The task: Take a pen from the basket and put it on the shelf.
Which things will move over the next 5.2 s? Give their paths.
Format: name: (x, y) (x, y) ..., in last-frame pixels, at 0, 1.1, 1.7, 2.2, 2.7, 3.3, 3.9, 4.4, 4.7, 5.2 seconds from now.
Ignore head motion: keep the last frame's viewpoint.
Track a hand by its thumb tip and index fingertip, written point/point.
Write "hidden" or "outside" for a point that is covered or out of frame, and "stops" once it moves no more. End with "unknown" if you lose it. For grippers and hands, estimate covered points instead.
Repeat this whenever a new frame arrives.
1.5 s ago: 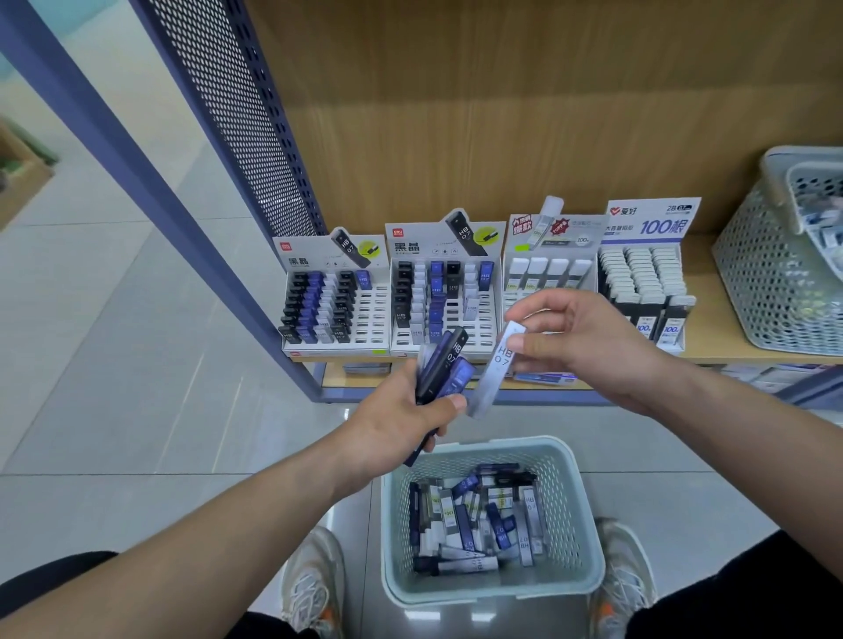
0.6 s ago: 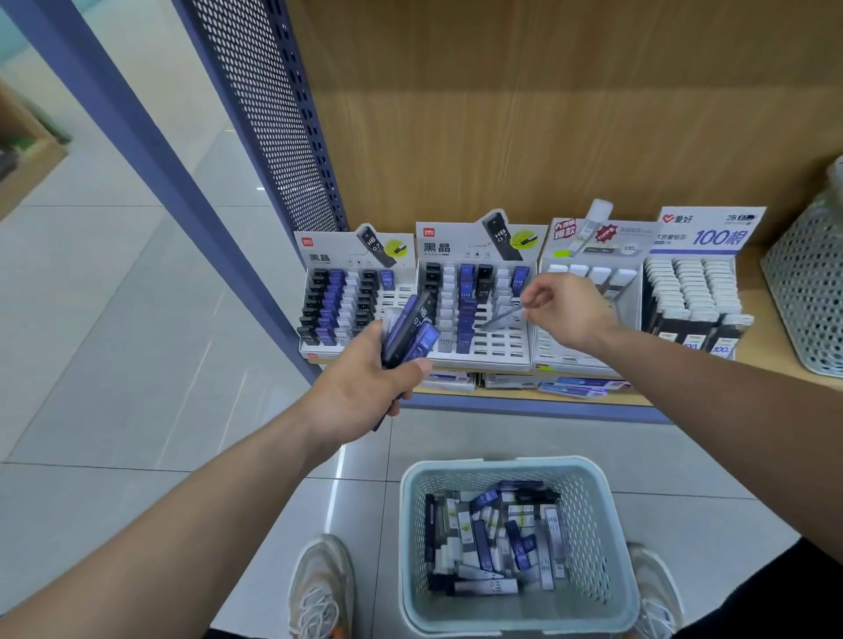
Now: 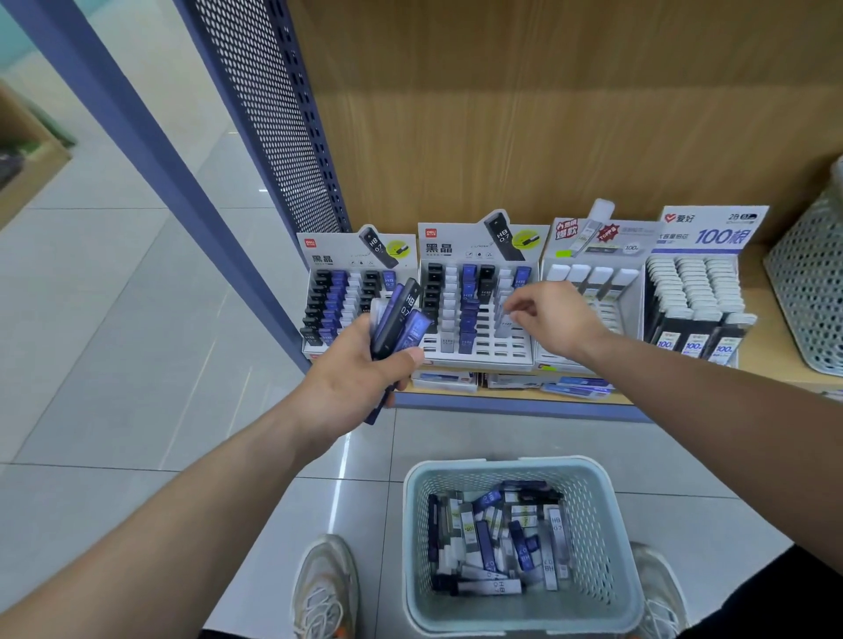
bunch of black, blue and clear lead cases: (396, 329) (440, 342) (420, 347) (342, 382) (290, 351) (279, 326) (273, 328) (305, 324) (335, 332) (356, 329)
blue pencil lead case: (412, 333) (461, 343) (472, 329) (417, 351) (393, 285) (391, 287) (388, 290) hidden hidden hidden
black pencil lead case: (398, 318) (442, 331) (424, 332) (347, 371) (297, 345) (287, 324) (281, 326) (312, 318) (340, 328) (402, 286)
left hand: (418, 344)/(406, 342) (472, 352)/(458, 347) (438, 343)/(438, 346) (358, 389)/(359, 389) (304, 360)/(308, 360) (295, 334)/(299, 331) (290, 337)/(294, 333) (322, 330)/(327, 328) (359, 337)/(359, 337) (375, 329)/(380, 332)
right hand: (516, 313)/(506, 311) (459, 313)/(473, 329) (494, 314)/(478, 295) (427, 331)/(423, 317) (403, 280)/(396, 276) (397, 278)/(391, 273) (389, 277)/(382, 274) (313, 281)/(314, 291) (338, 302)/(361, 299) (411, 252)/(424, 250)

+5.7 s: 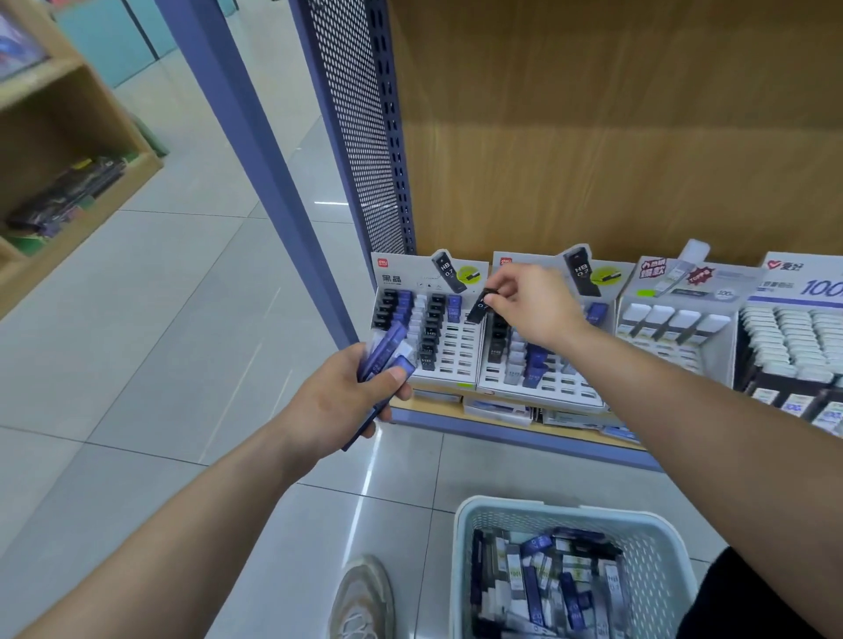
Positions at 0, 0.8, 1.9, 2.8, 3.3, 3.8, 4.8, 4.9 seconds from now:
bunch of black, blue and clear lead cases: (386, 361) (352, 351) (368, 349) (470, 348) (476, 343) (484, 351) (474, 356) (483, 359)
clear pencil lead case: hidden hidden (383, 339) (515, 330) (586, 329) (600, 364) (577, 367) (577, 367)
blue pencil lead case: (383, 350) (351, 340) (364, 337) (474, 337) (479, 333) (489, 341) (480, 343) (490, 348)
blue pencil lead case: hidden hidden hidden hidden (487, 358) (494, 367) (485, 369) (494, 374)
clear pencil lead case: hidden hidden hidden hidden (466, 326) (475, 336) (466, 338) (474, 341)
left hand: (401, 364)/(406, 370) (367, 351)/(370, 363) (384, 348)/(391, 355) (492, 349)/(501, 349) (495, 341)/(494, 358) (502, 352)/(504, 363) (493, 355)/(494, 364) (499, 363)/(499, 368)
right hand: (487, 296)/(486, 294) (473, 301)/(471, 297) (408, 306)/(401, 316) (531, 302)/(520, 300) (615, 308)/(613, 298) (611, 356)/(616, 344) (545, 317)/(535, 313) (521, 318)/(509, 316)

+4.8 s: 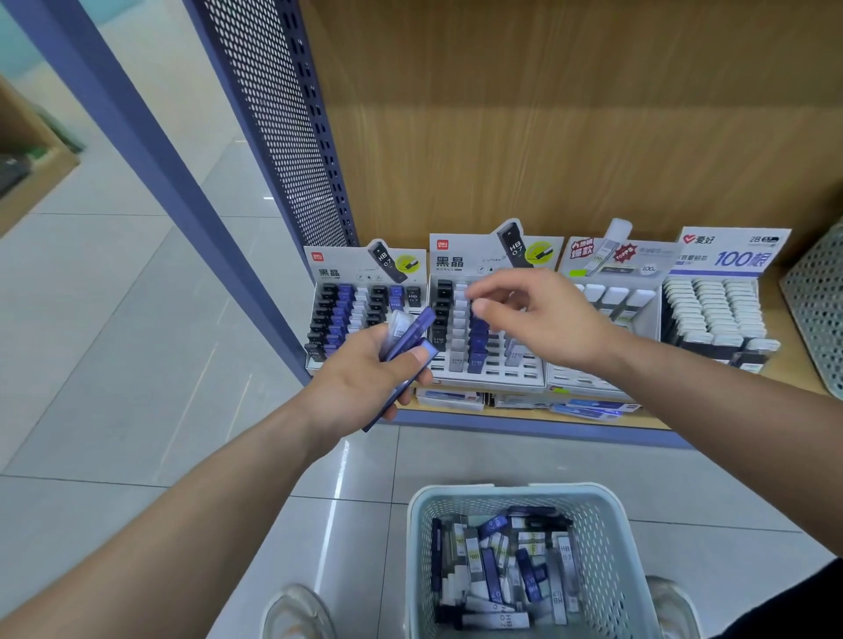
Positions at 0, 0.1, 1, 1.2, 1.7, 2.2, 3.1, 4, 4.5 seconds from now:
blue pencil lead case: (411, 333) (421, 337) (467, 336) (460, 334) (537, 323) (545, 304) (532, 303) hidden hidden
blue pencil lead case: (418, 360) (427, 364) (410, 353) (412, 356) (399, 357) (404, 354) (414, 343) (484, 328) (545, 307)
clear pencil lead case: (396, 329) (405, 332) (394, 333) (395, 338) (387, 343) (395, 341) (400, 336) (439, 331) (438, 341)
left hand: (424, 345)/(427, 353) (430, 352)/(432, 358) (414, 341)/(422, 367) (417, 346)/(425, 370) (411, 365)/(409, 369) (418, 358)/(414, 355) (423, 354)/(423, 355) (462, 354)/(457, 345) (450, 348)/(455, 357)
right hand: (474, 302)/(465, 299) (448, 305)/(437, 303) (492, 314)/(478, 295) (477, 301)/(466, 287) (547, 297)/(540, 286) (565, 300)/(558, 293) (544, 298)/(538, 295) (511, 314)/(510, 301) (562, 282)/(546, 275)

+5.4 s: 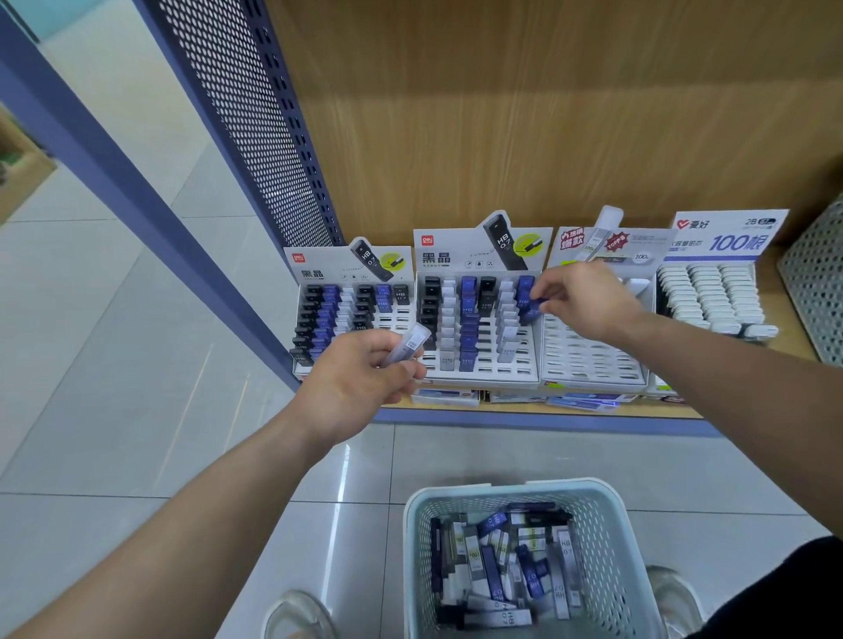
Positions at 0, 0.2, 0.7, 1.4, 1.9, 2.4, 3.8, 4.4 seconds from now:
clear pencil lead case: (407, 345) (404, 346) (394, 345) (353, 346) (372, 318) (404, 295) (398, 354) (401, 354)
left hand: (409, 363)/(421, 360) (403, 366)/(417, 356) (393, 366)/(404, 354) (309, 401)/(318, 390) (265, 430)/(265, 410) (289, 410)/(288, 387) (301, 403)/(301, 383) (304, 404)/(303, 386)
right hand: (548, 305)/(536, 300) (547, 304)/(537, 299) (479, 287)/(473, 292) (366, 328)/(365, 314) (378, 304)/(362, 302) (407, 287)/(400, 286) (393, 342)/(387, 342) (402, 342)/(395, 341)

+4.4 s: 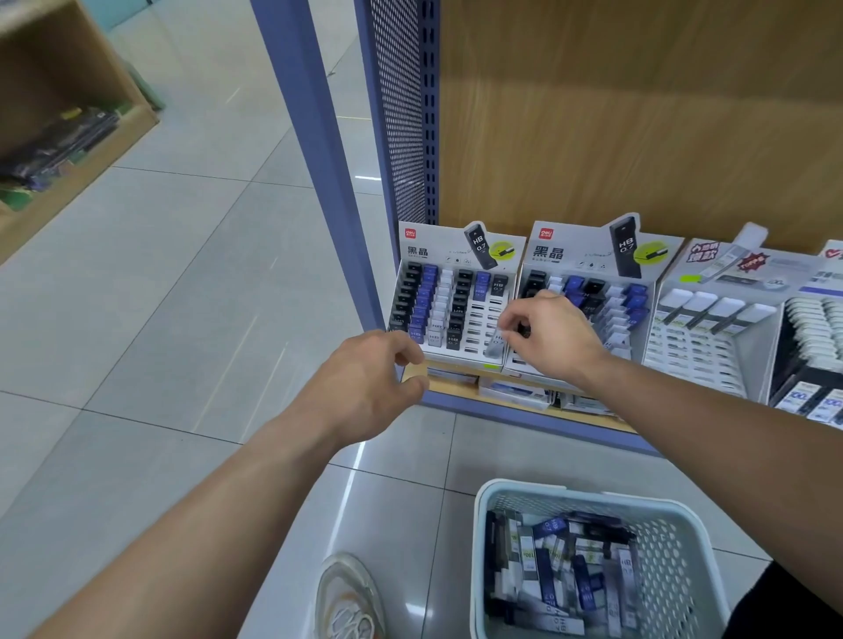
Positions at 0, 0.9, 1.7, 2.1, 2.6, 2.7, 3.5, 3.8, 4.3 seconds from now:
pale green plastic basket of lead cases: (594, 572) (594, 572) (594, 572) (584, 575) (575, 574) (574, 575) (561, 583) stops
left hand: (426, 373)/(423, 356) (449, 370)/(445, 350) (576, 624)/(552, 567) (564, 572)/(540, 513) (573, 574)/(552, 517) (570, 575)/(548, 517) (581, 614)/(552, 557) (585, 616)/(551, 564) (593, 577)/(551, 541)
right hand: (505, 331)/(498, 328) (493, 339)/(492, 338) (698, 601)/(715, 564) (676, 570)/(687, 565) (680, 574)/(691, 574) (680, 574)/(690, 574) (678, 574)/(688, 587) (678, 574)/(687, 585) (681, 576)/(689, 572)

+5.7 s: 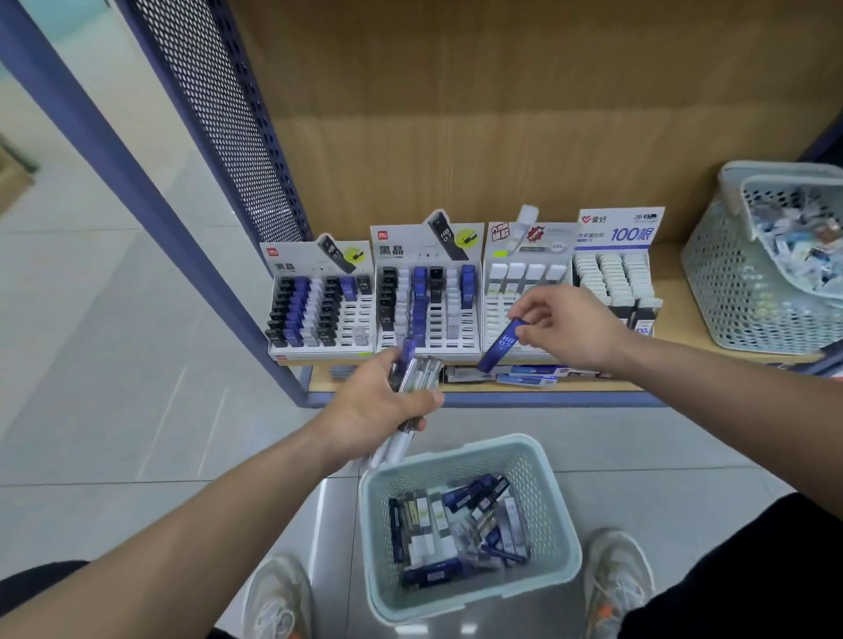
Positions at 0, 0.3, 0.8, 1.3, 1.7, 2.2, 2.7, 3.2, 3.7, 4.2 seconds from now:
bunch of clear white-capped lead cases: (407, 404) (395, 371) (401, 361) (391, 359) (395, 362) (397, 374) (376, 374) (297, 368) (270, 354) (266, 355)
blue pencil lead case: (501, 345) (482, 304) (476, 301) (468, 300) hidden hidden hidden hidden hidden hidden
blue pencil lead case: (404, 357) (388, 335) (393, 320) (382, 321) (387, 323) (405, 313) (434, 291) (361, 286) (351, 294) (344, 299)
left hand: (441, 394)/(425, 369) (422, 360)/(408, 345) (427, 347)/(413, 335) (417, 347)/(404, 335) (422, 351)/(408, 333) (430, 363)/(413, 346) (407, 359)/(390, 346) (325, 355)/(312, 341) (295, 337)/(282, 320) (291, 331)/(284, 318)
right hand: (518, 331)/(514, 324) (496, 298)/(490, 294) (487, 296)/(480, 291) (478, 290)/(469, 290) (432, 289)/(428, 295) (406, 278)/(417, 289) (443, 267)/(449, 273) (372, 276)/(373, 275) (356, 286)/(355, 283) (338, 286)/(339, 288)

